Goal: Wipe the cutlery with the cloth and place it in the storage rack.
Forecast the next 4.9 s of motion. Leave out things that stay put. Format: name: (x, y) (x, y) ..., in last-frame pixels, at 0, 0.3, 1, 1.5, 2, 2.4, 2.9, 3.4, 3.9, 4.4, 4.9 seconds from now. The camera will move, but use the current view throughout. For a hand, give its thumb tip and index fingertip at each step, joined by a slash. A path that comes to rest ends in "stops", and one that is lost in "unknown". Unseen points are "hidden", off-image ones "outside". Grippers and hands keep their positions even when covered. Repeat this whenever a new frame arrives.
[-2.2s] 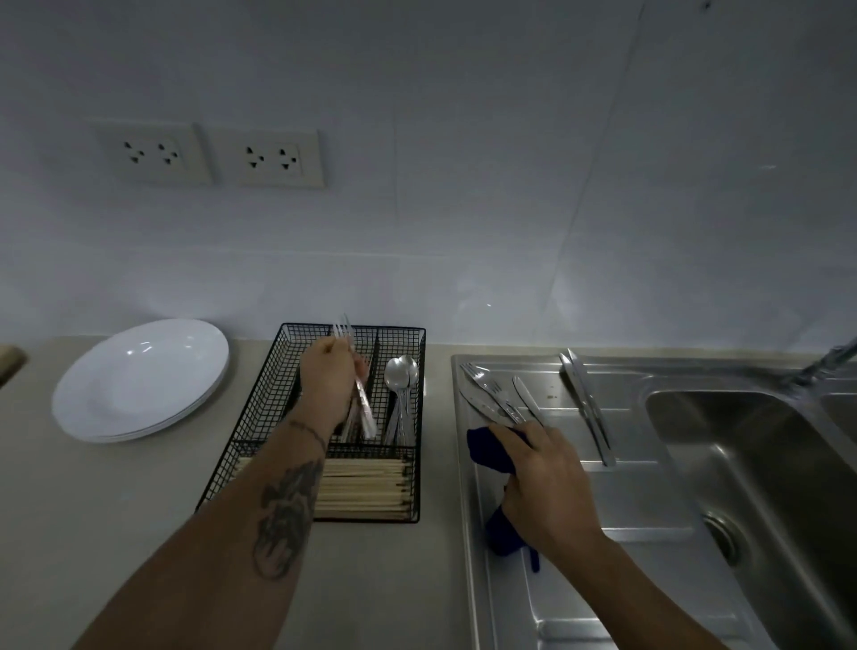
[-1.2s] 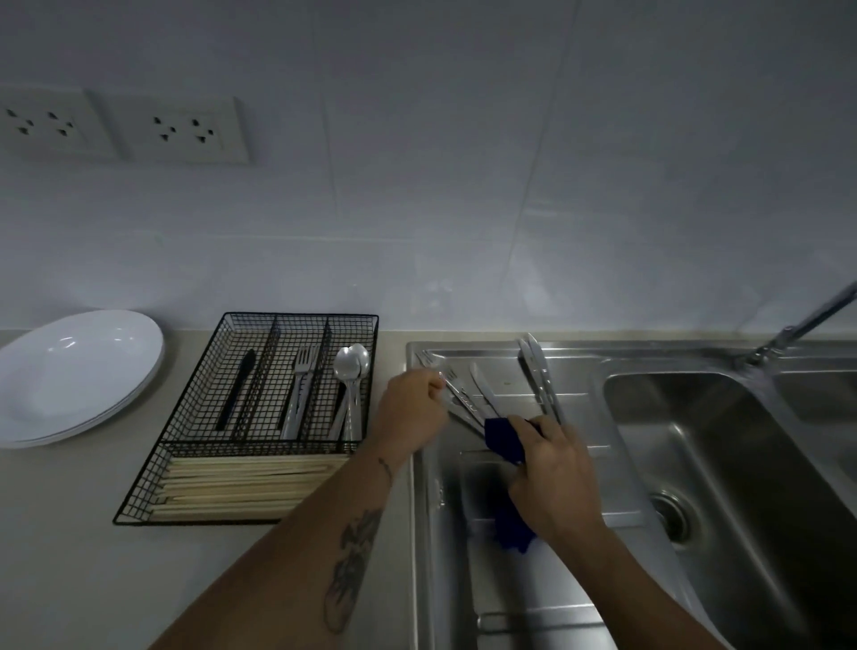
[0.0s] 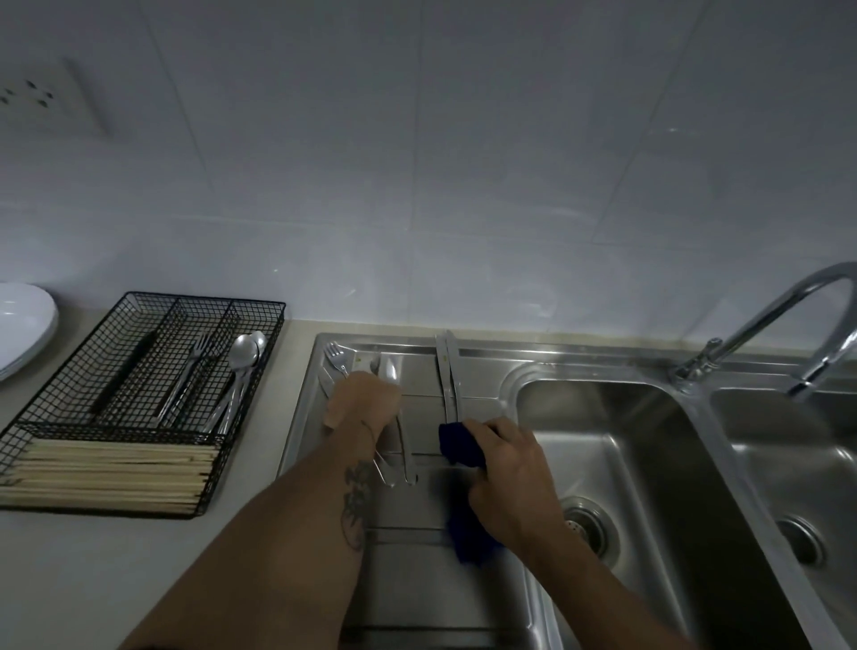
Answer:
dark blue cloth: (463, 482) (462, 462) (370, 496) (364, 538) (417, 543) (383, 511) (374, 537) (397, 556) (376, 518) (389, 511) (392, 542)
silver fork: (378, 436) (370, 429) (335, 489) (310, 534) (314, 508) (314, 509) (309, 509) (321, 470) (351, 478) (354, 479) (364, 474)
left hand: (391, 380)/(385, 401) (385, 369)/(383, 393) (313, 483)/(328, 504) (267, 535)/(283, 557) (264, 520)/(291, 526) (279, 509)/(284, 537) (296, 519)/(288, 538) (310, 483)/(314, 505) (318, 476)/(332, 473) (308, 483)/(324, 466) (319, 471)/(329, 472)
right hand: (484, 480)/(464, 432) (487, 488)/(468, 426) (399, 549)/(382, 468) (392, 614)/(366, 512) (437, 557)/(438, 475) (398, 577)/(390, 484) (398, 557)/(388, 480) (425, 555)/(429, 478) (383, 583)/(386, 497) (405, 571)/(399, 492) (409, 552)/(399, 487)

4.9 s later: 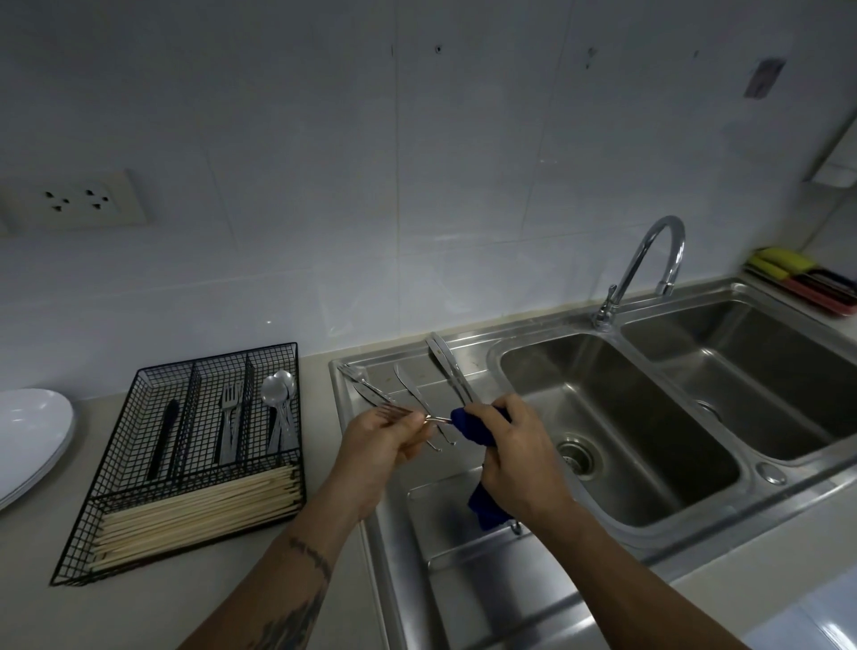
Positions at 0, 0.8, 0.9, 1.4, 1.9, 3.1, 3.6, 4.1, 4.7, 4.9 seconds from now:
dark blue cloth: (479, 449) (419, 443) (393, 445) (362, 458) (371, 426) (423, 415) (413, 412) (463, 417) (422, 430) (443, 456)
silver fork: (439, 420) (375, 431) (340, 437) (219, 417) (231, 419) (216, 425) stops
silver fork: (375, 390) (375, 390) (375, 390) (375, 390) (375, 390) (381, 406) (376, 381) (397, 401) (383, 409) (392, 414)
left hand: (417, 416)/(423, 415) (338, 419)/(348, 424) (299, 423)/(312, 424) (206, 385)/(216, 379) (234, 402)/(229, 406) (323, 368)/(339, 363) (330, 351)/(346, 353) (336, 394)/(353, 393) (353, 419)/(362, 416) (351, 410)/(358, 408)
right hand: (492, 453)/(472, 411) (441, 488)/(415, 425) (420, 486)/(393, 429) (381, 464)/(352, 422) (388, 427)/(363, 390) (440, 414)/(419, 378) (425, 415)/(406, 385) (473, 422)/(457, 384) (444, 495)/(423, 420) (462, 482)/(438, 419)

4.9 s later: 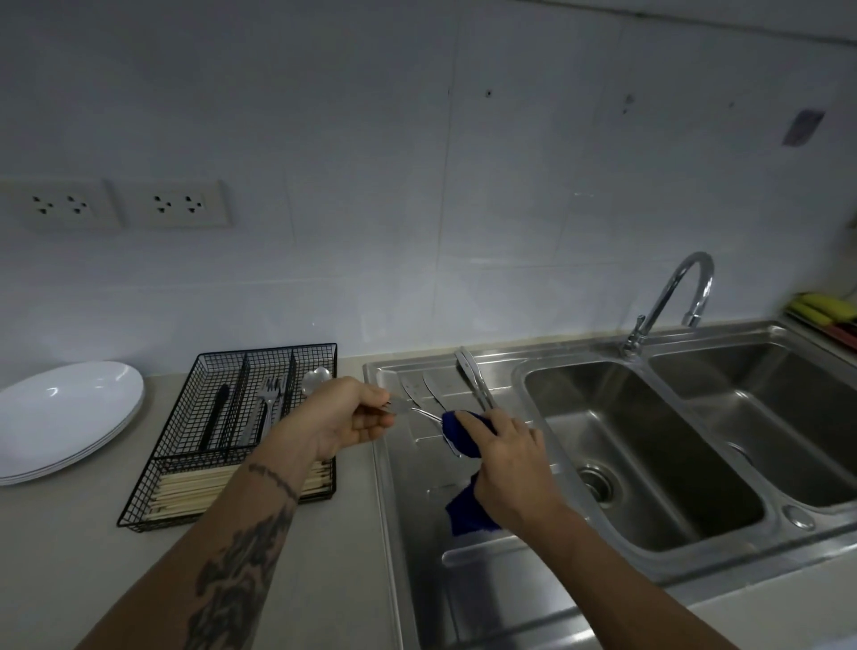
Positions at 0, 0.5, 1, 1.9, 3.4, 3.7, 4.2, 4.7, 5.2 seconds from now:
dark blue cloth: (465, 453) (462, 418) (457, 439) (459, 436) (431, 445) (480, 464) (524, 467) (513, 457) (484, 439)
silver fork: (420, 411) (411, 408) (437, 433) (428, 435) (268, 410) stops
silver table knife: (420, 409) (420, 409) (420, 409) (420, 409) (420, 409) (420, 409) (427, 424) (416, 434) (395, 433)
left hand: (386, 401)/(392, 400) (406, 403)/(420, 417) (432, 433)/(447, 437) (410, 441)/(423, 441) (313, 403)/(325, 393) (423, 435)/(434, 441) (453, 429)/(433, 422) (433, 440)/(409, 432) (411, 443)/(397, 430)
right hand: (480, 479)/(463, 418) (473, 464)/(470, 396) (474, 474)/(459, 426) (479, 488)/(463, 438) (452, 455)/(432, 416) (502, 475)/(480, 433) (542, 457)/(514, 429) (528, 448)/(499, 420) (503, 437)/(477, 405)

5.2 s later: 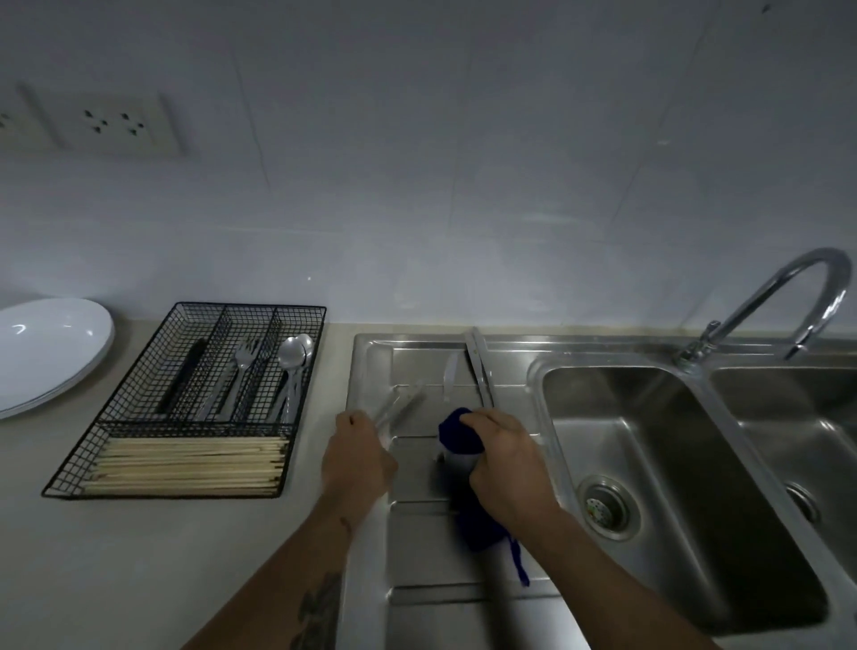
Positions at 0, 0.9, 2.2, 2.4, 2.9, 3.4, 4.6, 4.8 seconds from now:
dark blue cloth: (463, 462) (450, 444) (420, 467) (437, 468) (442, 440) (408, 430) (376, 439) (373, 431)
silver table knife: (372, 423) (359, 429) (365, 442) (348, 426) (359, 379) (350, 382) (345, 399) (302, 399)
left hand: (382, 444)/(369, 425) (326, 457)/(341, 442) (381, 439)/(381, 446) (371, 420)/(380, 427) (354, 382)/(361, 387) (349, 387)/(354, 378) (339, 391)/(348, 399) (293, 386)/(303, 399)
right hand: (488, 464)/(464, 417) (469, 482)/(454, 418) (438, 485)/(424, 430) (458, 472)/(448, 410) (474, 429)/(465, 367) (413, 484)/(409, 407) (384, 503)/(378, 421) (397, 483)/(376, 423)

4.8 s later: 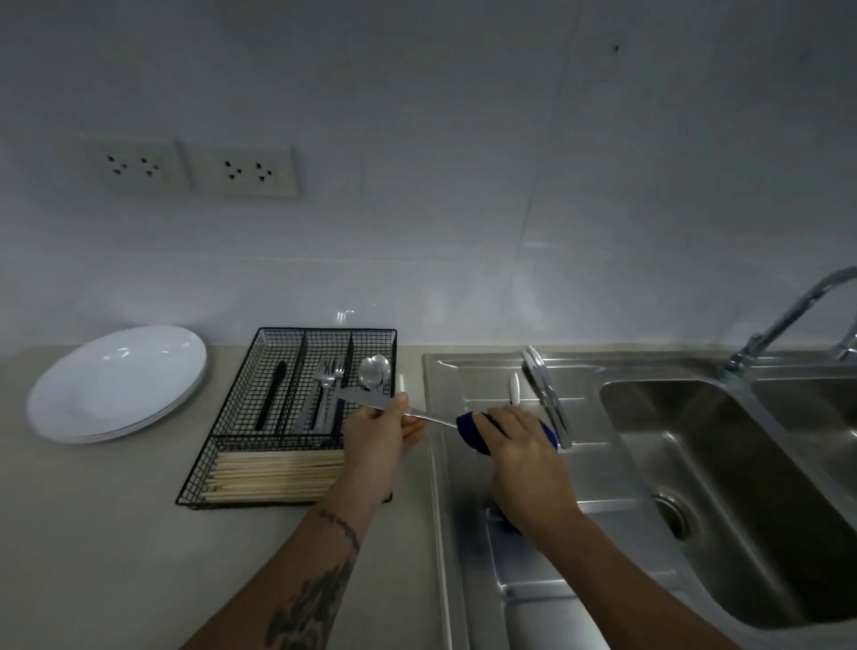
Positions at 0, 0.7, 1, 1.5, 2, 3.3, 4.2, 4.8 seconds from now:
dark blue cloth: (477, 436) (435, 451) (429, 452) (419, 442) (492, 463) (578, 494) (577, 460) (578, 491)
silver table knife: (404, 410) (307, 389) (265, 376) (259, 394) (273, 393) stops
silver table knife: (516, 397) (516, 397) (516, 397) (516, 397) (516, 397) (503, 431) (522, 445) (527, 476)
left hand: (403, 397)/(410, 409) (305, 357)/(321, 369) (266, 364)/(282, 366) (268, 395)/(275, 397) (418, 397)/(430, 392) (500, 456)/(501, 440) (505, 456)/(529, 435) (504, 479)/(526, 478)
right hand: (503, 483)/(480, 428) (456, 468)/(427, 417) (454, 471)/(425, 420) (438, 458)/(413, 411) (513, 471)/(490, 428) (607, 506)/(573, 468) (596, 485)/(600, 427) (593, 526)/(581, 470)

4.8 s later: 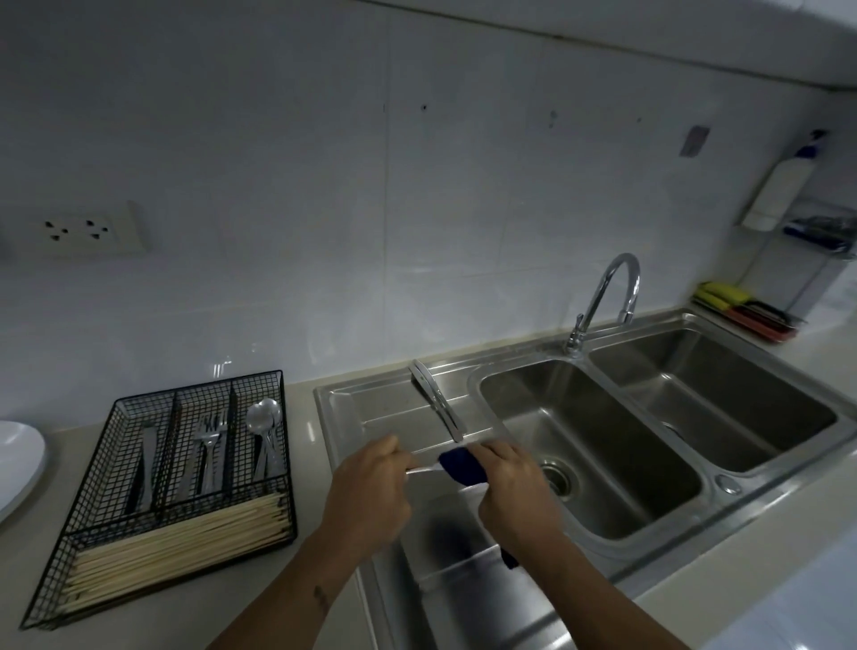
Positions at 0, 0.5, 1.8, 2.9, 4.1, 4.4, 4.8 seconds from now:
dark blue cloth: (466, 470) (448, 456) (419, 490) (404, 461) (366, 454) (360, 450) (336, 456)
silver table knife: (420, 469) (407, 459) (365, 452) (377, 451) (331, 447) (300, 444) (215, 462)
left hand: (401, 478)/(420, 471) (391, 453)/(403, 459) (378, 463)/(380, 457) (379, 446)/(382, 445) (328, 439)/(338, 442) (285, 436)/(296, 439) (189, 442)/(210, 447)
right hand: (484, 496)/(465, 452) (457, 490)/(447, 438) (440, 470)/(419, 431) (420, 500)/(409, 442) (408, 513)/(377, 445) (402, 504)/(373, 444) (370, 482)/(341, 436)

